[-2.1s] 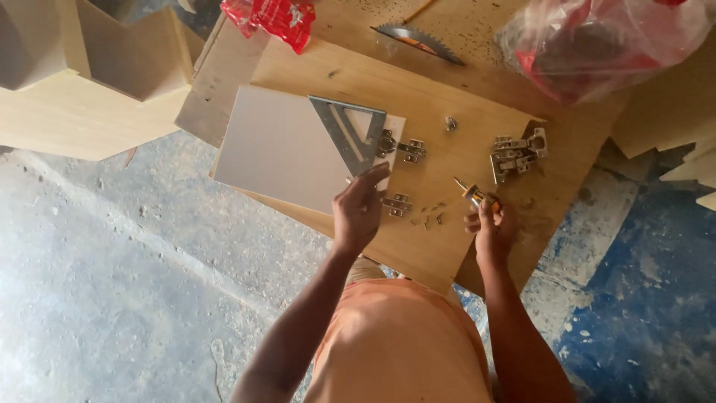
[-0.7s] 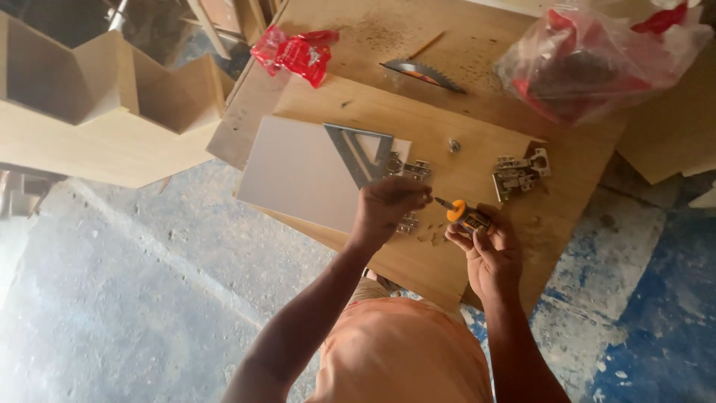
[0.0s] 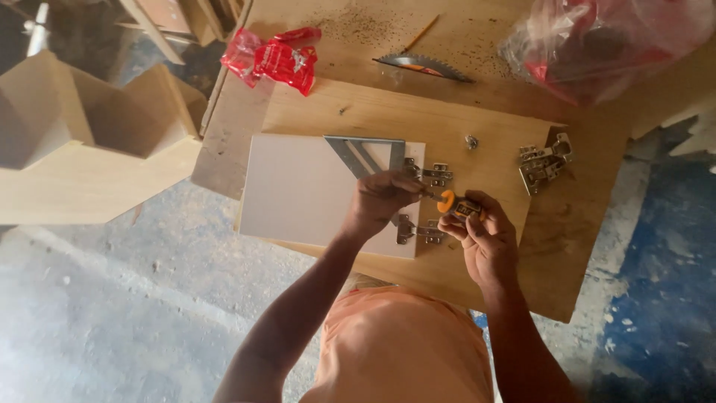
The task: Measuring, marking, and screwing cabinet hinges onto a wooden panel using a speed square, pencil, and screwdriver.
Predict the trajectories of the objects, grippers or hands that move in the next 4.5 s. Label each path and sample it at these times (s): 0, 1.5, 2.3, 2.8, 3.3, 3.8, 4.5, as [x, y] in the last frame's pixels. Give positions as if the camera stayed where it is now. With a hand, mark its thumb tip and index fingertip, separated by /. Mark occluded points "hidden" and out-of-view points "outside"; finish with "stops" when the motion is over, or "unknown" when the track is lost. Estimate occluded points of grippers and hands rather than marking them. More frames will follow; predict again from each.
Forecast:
orange and black stubby screwdriver: [456, 206] [422, 195] [409, 176] [403, 175] stops
thin white pencil-like stick: hidden [369, 152] [365, 164] stops
left hand: [425, 196]/[421, 186] [399, 189]/[406, 180] [400, 178]/[404, 176] [404, 179]/[404, 182] [415, 190]/[409, 181] [409, 183]/[408, 178] [409, 182]/[404, 180]
right hand: [472, 216]/[470, 194] [425, 205]/[431, 185] [411, 184]/[405, 164] [407, 183]/[398, 165] [404, 184]/[400, 166] [397, 186]/[396, 163] [410, 200]/[398, 175]

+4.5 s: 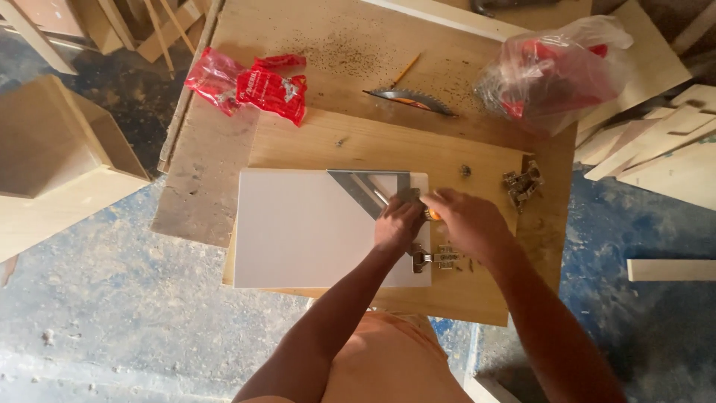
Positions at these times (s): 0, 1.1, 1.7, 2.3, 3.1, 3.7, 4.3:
right hand: [441, 231]/[430, 209] [426, 216]/[421, 186] [427, 217]/[437, 208] [417, 217]/[449, 213] [417, 204]/[438, 214] [428, 213]/[433, 201] [435, 221]/[425, 202]

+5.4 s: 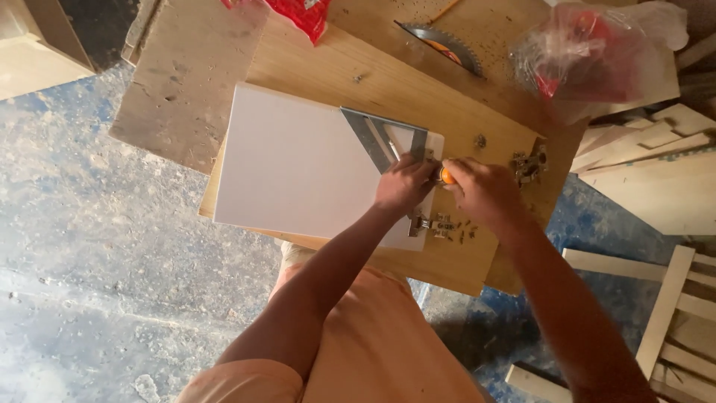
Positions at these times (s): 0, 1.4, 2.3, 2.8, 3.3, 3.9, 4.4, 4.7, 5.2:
orange and black stubby screwdriver: [445, 175] [452, 168] [446, 167] [442, 175] [447, 171] [442, 172] [439, 168] [480, 172] [487, 205]
grey metal speed square: [389, 137] [389, 135] [389, 136] [395, 149] [393, 153] [395, 152] [395, 154] [395, 155] [380, 82]
thin white pencil-like stick: [394, 150] [395, 150] [391, 150] [355, 118] [348, 101] [348, 100] [350, 98] [341, 84] [298, 7]
left hand: [433, 179]/[434, 169] [431, 171]/[433, 161] [432, 178]/[433, 158] [407, 153]/[410, 129] [390, 159]/[390, 121] [389, 157]/[392, 118] [388, 155]/[391, 118] [376, 131]/[378, 116] [337, 46]/[338, 57]
right hand: [447, 186]/[445, 165] [436, 173]/[452, 157] [439, 173]/[458, 167] [443, 185]/[439, 162] [432, 170]/[462, 177] [449, 182]/[453, 167] [433, 173]/[454, 176] [476, 175]/[490, 173] [485, 210]/[508, 203]

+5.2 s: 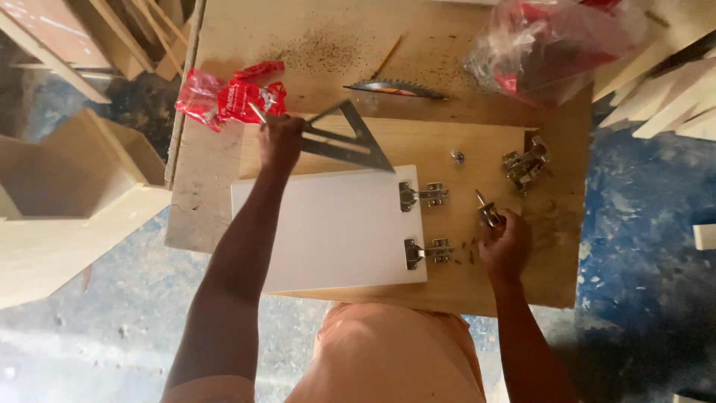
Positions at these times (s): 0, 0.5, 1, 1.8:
thin white pencil-like stick: [257, 112] [235, 122] [258, 196] [289, 294]
left hand: [299, 125]/[302, 133] [293, 124]/[284, 115] [248, 302]/[225, 314] [292, 283]/[288, 290]
right hand: [481, 222]/[501, 209] [460, 215]/[471, 202] [349, 196]/[347, 168] [335, 226]/[335, 187]

